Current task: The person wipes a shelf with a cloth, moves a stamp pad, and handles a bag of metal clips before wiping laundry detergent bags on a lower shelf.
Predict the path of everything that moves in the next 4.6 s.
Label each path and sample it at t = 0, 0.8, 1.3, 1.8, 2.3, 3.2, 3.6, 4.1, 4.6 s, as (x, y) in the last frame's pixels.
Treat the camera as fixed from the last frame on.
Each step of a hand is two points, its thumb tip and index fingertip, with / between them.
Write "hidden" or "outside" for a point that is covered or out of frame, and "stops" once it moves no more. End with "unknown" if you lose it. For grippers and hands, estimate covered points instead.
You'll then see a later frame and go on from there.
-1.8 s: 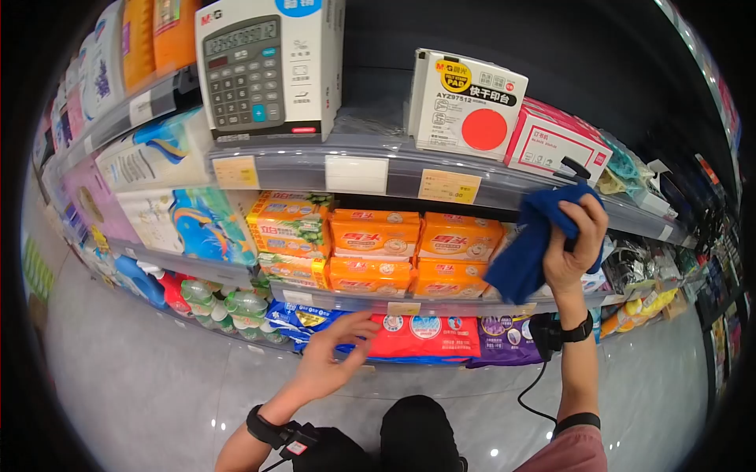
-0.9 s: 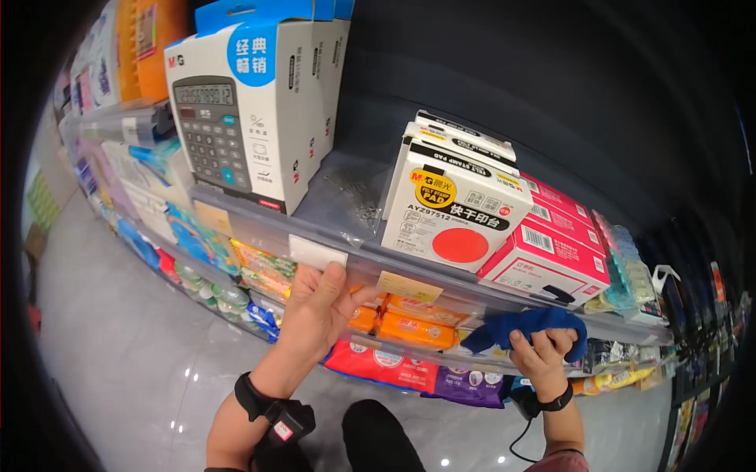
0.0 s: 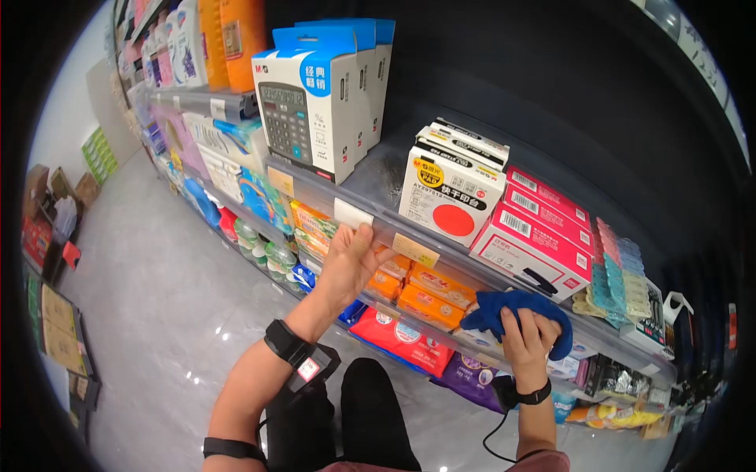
blue cloth: (520, 315) (506, 317) (493, 372) (518, 365) (446, 363) (451, 372) (450, 379) (439, 382) (424, 369)
white stamp pad box with red circle: (449, 197) (449, 197) (454, 200) (450, 349) (416, 369) (465, 185) (457, 194) (463, 195) (425, 299)
left hand: (368, 223)/(380, 212) (389, 282)/(397, 277) (437, 205)/(422, 146) (405, 358)/(433, 340) (386, 368)/(410, 350) (448, 190)/(444, 137) (449, 215)/(429, 118) (449, 210)/(430, 112) (402, 412)/(433, 364)
right hand: (506, 320)/(500, 314) (506, 329)/(508, 312) (519, 360)/(536, 351) (474, 373)/(504, 348) (444, 361)/(466, 340) (468, 366)/(472, 353) (464, 374)/(468, 359) (465, 373)/(466, 361) (373, 408)/(411, 361)

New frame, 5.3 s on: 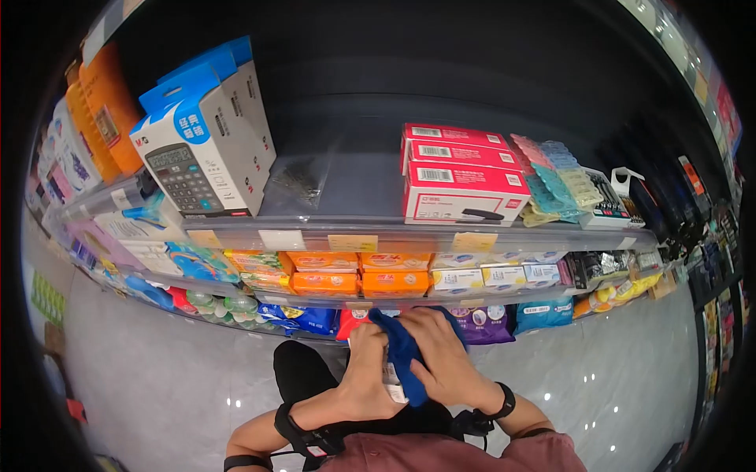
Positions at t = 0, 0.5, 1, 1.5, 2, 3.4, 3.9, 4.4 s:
blue cloth: (405, 348) (457, 353) (483, 354) (491, 351) (548, 288) (450, 196) (453, 187) (513, 195)
white stamp pad box with red circle: (395, 389) (311, 350) (349, 177) (361, 177) (375, 172) (367, 173) stops
pair of white stamp pad boxes: hidden (303, 261) (345, 112) (362, 121) (383, 118) (362, 130) stops
left hand: (415, 379)/(397, 338) (330, 336)/(243, 235) (363, 175)/(317, 108) (368, 195)/(348, 108) (391, 201)/(381, 94) (317, 385)/(309, 361) stops
right hand: (406, 366)/(398, 319) (480, 328)/(457, 322) (513, 330)/(491, 326) (529, 326)/(504, 317) (614, 279)/(589, 248) (472, 197)/(459, 172) (467, 199)/(464, 146) (513, 204)/(530, 170)

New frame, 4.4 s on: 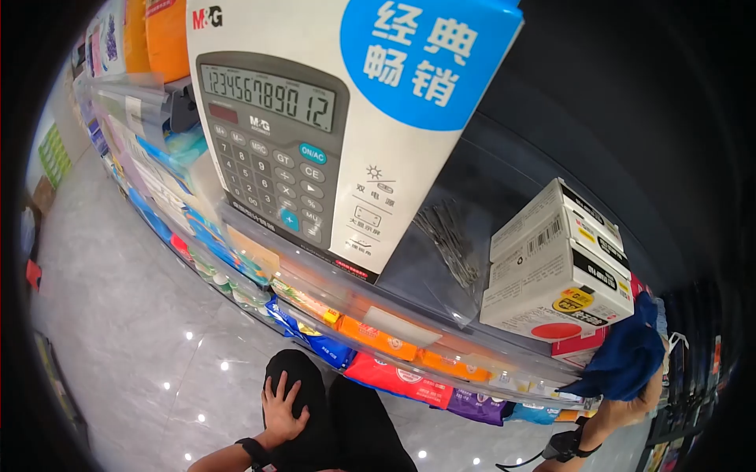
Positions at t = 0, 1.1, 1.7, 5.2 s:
blue cloth: (626, 352) (625, 411) (541, 402) (536, 400)
right hand: (622, 360)/(651, 338) (640, 424)/(649, 420) (544, 401)/(573, 407) (547, 403)/(569, 407)

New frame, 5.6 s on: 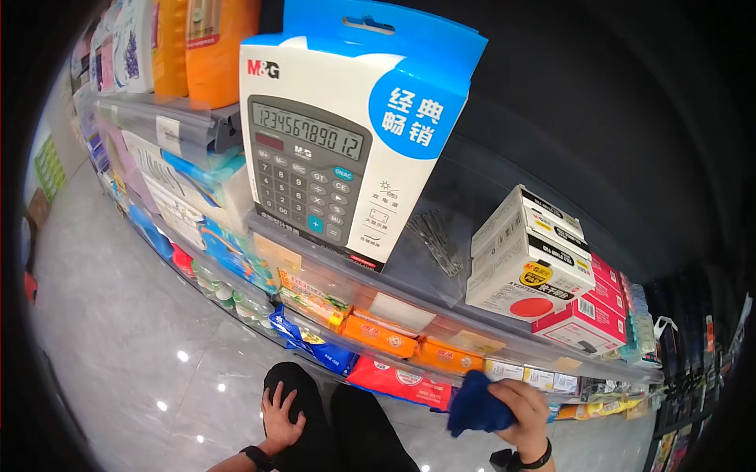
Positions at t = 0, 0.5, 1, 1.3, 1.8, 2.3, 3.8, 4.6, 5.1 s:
blue cloth: (478, 406) (364, 413) (369, 437) (367, 439) (363, 436) (388, 361) (364, 377) (369, 376) (353, 419)
clear plastic bag of metal clips: (436, 241) (436, 241) (417, 251) (407, 241) (462, 191) (476, 249) (396, 266) (399, 294) (415, 334)
left hand: (302, 416)/(295, 394) (351, 394)/(381, 393) (360, 420)/(385, 424) (357, 423)/(381, 428) (354, 418)/(378, 421) (373, 347)/(411, 339) (353, 362)/(371, 356) (357, 366)/(385, 348) (353, 408)/(380, 371)
right hand: (493, 404)/(494, 387) (392, 438)/(383, 403) (429, 265)/(433, 261) (431, 252)/(427, 243) (465, 258)/(472, 254) (484, 304)/(487, 294) (418, 320)/(428, 283) (425, 345)/(431, 310) (422, 378)/(443, 379)

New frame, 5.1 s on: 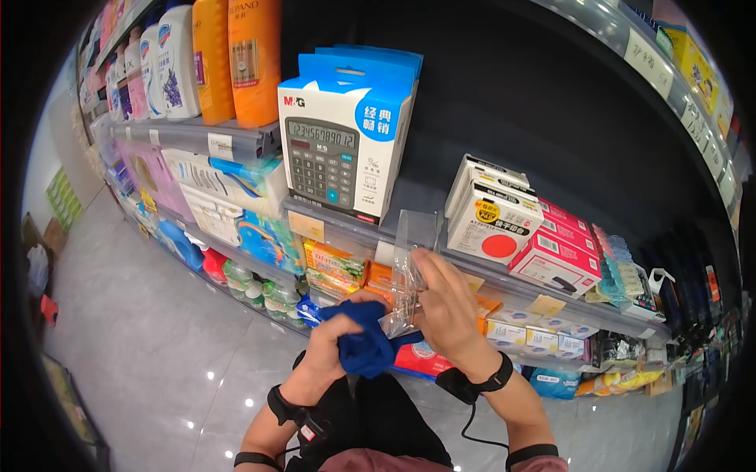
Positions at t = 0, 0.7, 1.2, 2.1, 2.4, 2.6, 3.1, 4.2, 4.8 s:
blue cloth: (364, 340) (369, 319) (381, 299) (387, 312) (386, 326) (381, 338) (366, 365) (364, 407) (347, 397)
clear plastic bag of metal clips: (409, 274) (417, 277) (416, 294) (427, 288) (427, 310) (428, 323) (422, 341) (382, 392) (365, 381)
left hand: (362, 325)/(384, 301) (373, 289)/(394, 271) (423, 259)/(407, 247) (406, 254)/(413, 252) (406, 273)/(415, 267) (400, 287)/(412, 284) (394, 308)/(405, 305) (373, 375)/(371, 379) (355, 365)/(353, 369)
right hand: (413, 296)/(426, 291) (426, 293)/(438, 296) (430, 289)/(442, 294) (435, 299)/(446, 301) (442, 319)/(448, 325) (448, 330)/(453, 336) (467, 350)/(483, 289) (439, 469)/(439, 466) (443, 451)/(463, 440)

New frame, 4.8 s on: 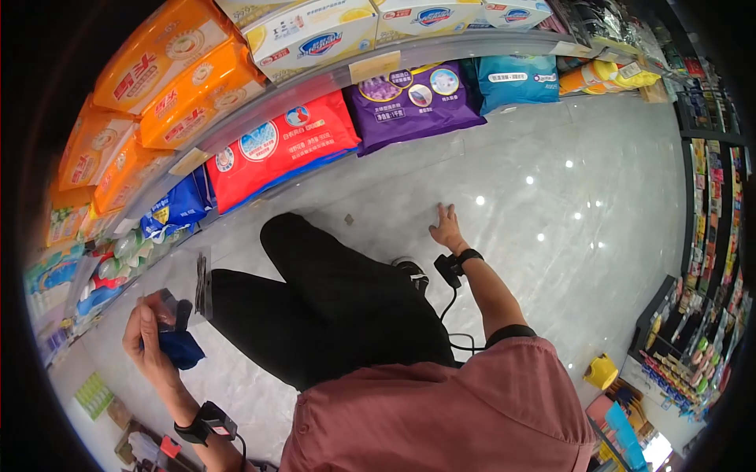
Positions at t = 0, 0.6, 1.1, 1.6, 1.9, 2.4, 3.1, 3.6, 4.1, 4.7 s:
blue cloth: (180, 345) (229, 285) (229, 294) (216, 306) (222, 322) (226, 328) (217, 320) (203, 321) (191, 326) (192, 324)
clear plastic bag of metal clips: (184, 295) (246, 254) (245, 261) (233, 273) (235, 289) (237, 298) (226, 277) (208, 284) (219, 271) (201, 285)
single thin metal clip: hidden (472, 155) (430, 173) (330, 221) (242, 266) (232, 272) hidden hidden hidden hidden
left hand: (143, 305)/(159, 299) (219, 258)/(229, 256) (220, 249)/(238, 250) (205, 262)/(224, 262) (211, 277)/(234, 274) (219, 286)/(242, 281) (205, 281)/(226, 275) (179, 281)/(207, 267) (182, 300)/(190, 272) (171, 296)/(193, 288)
right hand: (429, 230)/(444, 202) (462, 154)/(470, 152) (460, 155)/(468, 166) (327, 230)/(321, 225) (251, 261)/(235, 264) (243, 263)/(225, 271) (255, 249)/(230, 252) (235, 250)/(209, 236) (216, 251)/(214, 239) (239, 293)/(207, 237)

